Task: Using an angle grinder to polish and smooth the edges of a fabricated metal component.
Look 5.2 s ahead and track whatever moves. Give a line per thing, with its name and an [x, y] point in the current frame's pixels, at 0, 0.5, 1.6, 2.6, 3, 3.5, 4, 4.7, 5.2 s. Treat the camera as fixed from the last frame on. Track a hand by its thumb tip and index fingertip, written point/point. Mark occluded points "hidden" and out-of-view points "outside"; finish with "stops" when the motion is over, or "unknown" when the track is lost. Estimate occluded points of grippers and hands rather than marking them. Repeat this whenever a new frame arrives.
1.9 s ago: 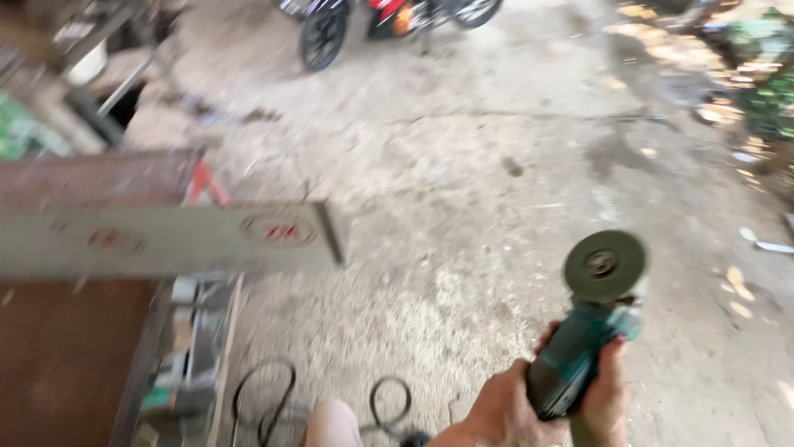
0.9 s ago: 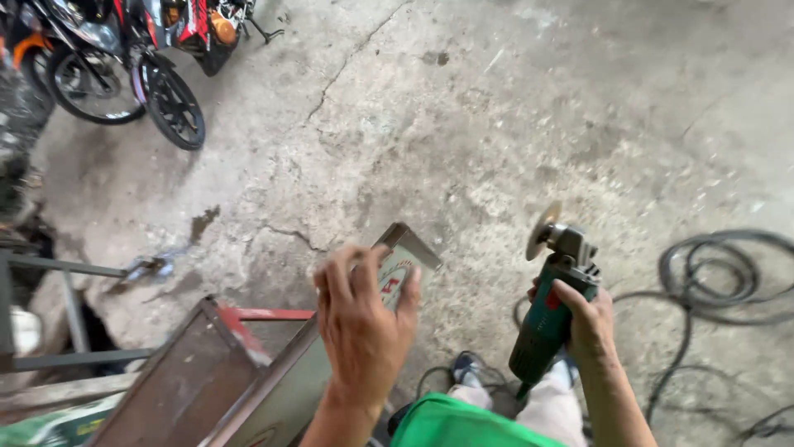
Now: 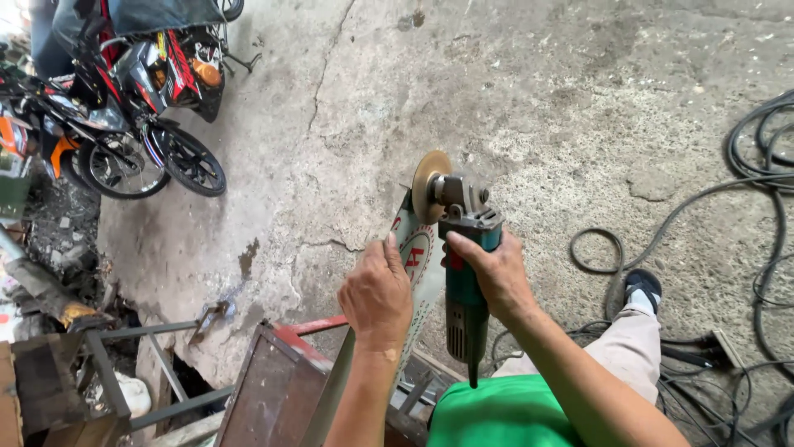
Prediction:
teal angle grinder: [466, 258] [460, 257] [458, 258] [458, 262] [456, 258] [456, 253] [459, 257] [471, 274] [463, 265]
long folded steel channel with printed film: [403, 317] [410, 305] [400, 312] [325, 376] [324, 375] [327, 363] [326, 361] [384, 307] [393, 301]
left hand: [388, 236]/[390, 255] [386, 237]/[390, 256] [380, 232]/[383, 253] [372, 233]/[377, 261] [371, 231]/[371, 262] [368, 226]/[372, 256] stops
right hand: [441, 234]/[459, 239] [434, 231]/[452, 242] [433, 242]/[455, 244] [439, 251]/[457, 246] [440, 251]/[454, 246] [439, 247]/[453, 244] [437, 251]/[456, 245] [461, 249]/[468, 256] [449, 248]/[460, 248]

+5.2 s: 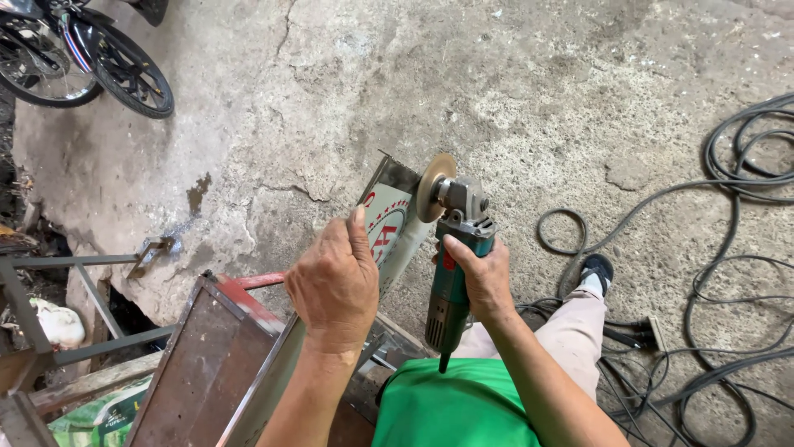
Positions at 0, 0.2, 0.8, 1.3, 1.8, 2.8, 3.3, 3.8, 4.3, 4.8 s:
long folded steel channel with printed film: [372, 279] [374, 276] [296, 332] [292, 334] [293, 336] [379, 270] [293, 335] stops
right hand: [443, 235]/[453, 234] [440, 238]/[451, 232] [443, 241]/[455, 237] [448, 244]/[459, 237] [441, 247]/[456, 238] [440, 246]/[454, 242] [437, 257]/[456, 249] stops

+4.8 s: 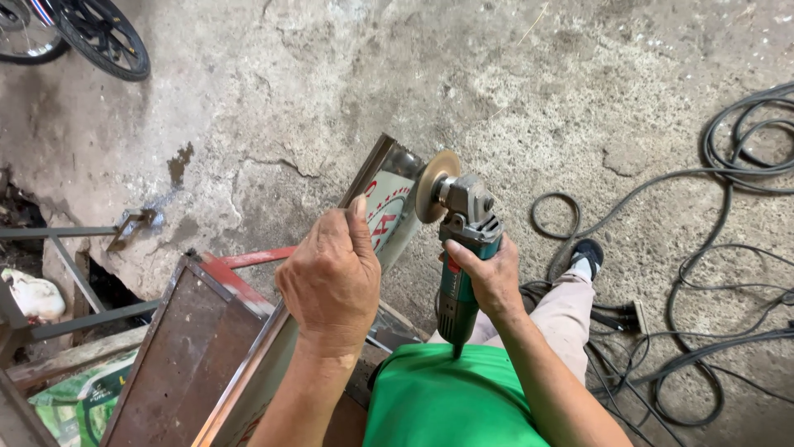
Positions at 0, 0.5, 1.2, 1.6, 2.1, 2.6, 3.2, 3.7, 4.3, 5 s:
long folded steel channel with printed film: [285, 333] [292, 331] [378, 254] [380, 254] [383, 261] stops
right hand: [444, 246]/[459, 234] [452, 234]/[463, 234] [461, 230]/[467, 228] [471, 225]/[472, 231] [474, 222]/[471, 234] [469, 224]/[462, 224] [475, 224]/[472, 233] [473, 226]/[467, 232] stops

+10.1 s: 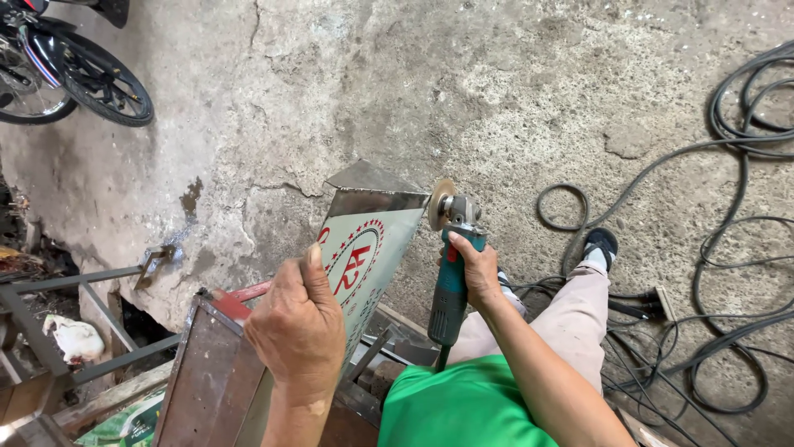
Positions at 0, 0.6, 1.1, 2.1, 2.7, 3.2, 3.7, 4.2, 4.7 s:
teal angle grinder: [454, 263] [453, 264] [450, 264] [446, 272] [440, 273] [449, 255] [440, 246] stops
long folded steel channel with printed film: [347, 303] [348, 301] [349, 301] [252, 395] [271, 386] [367, 311] [371, 308] [374, 312] [370, 315]
left hand: [310, 253]/[311, 285] [309, 250]/[308, 282] [312, 248]/[313, 279] [332, 253]/[327, 285] [341, 249]/[338, 280] [341, 247]/[338, 276] stops
right hand: [454, 237]/[453, 241] [453, 238]/[451, 242] [450, 242]/[449, 242] [442, 251]/[445, 252] [426, 259]/[433, 251] [428, 236]/[443, 237] [424, 241]/[438, 228] stops

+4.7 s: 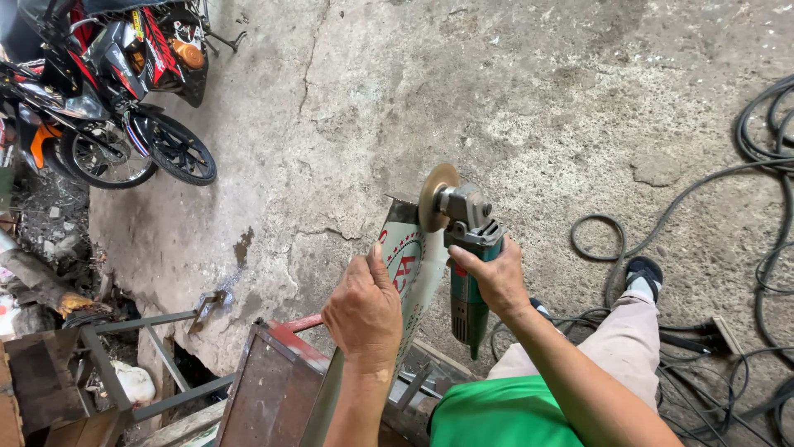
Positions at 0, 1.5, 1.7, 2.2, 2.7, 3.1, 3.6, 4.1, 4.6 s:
teal angle grinder: [469, 256] [472, 253] [485, 259] [516, 281] [509, 279] [501, 281] [493, 282] [490, 286] [488, 289]
long folded steel channel with printed film: [403, 310] [400, 308] [398, 313] [394, 338] [403, 327] [391, 325] [389, 316] [378, 320] [362, 335]
left hand: [374, 251]/[374, 272] [372, 250]/[368, 271] [369, 256]/[369, 274] [419, 259]/[413, 231] [392, 243]/[344, 217] [384, 279]/[361, 322] [391, 278]/[384, 306] [392, 276]/[382, 299] [399, 270]/[386, 304]
right hand: [454, 254]/[468, 242] [453, 266]/[467, 243] [465, 262]/[480, 250] [496, 264]/[511, 269] [490, 271]/[498, 267] [491, 262]/[496, 269] [485, 264]/[489, 268] [482, 270]/[488, 267] [474, 270]/[484, 271]

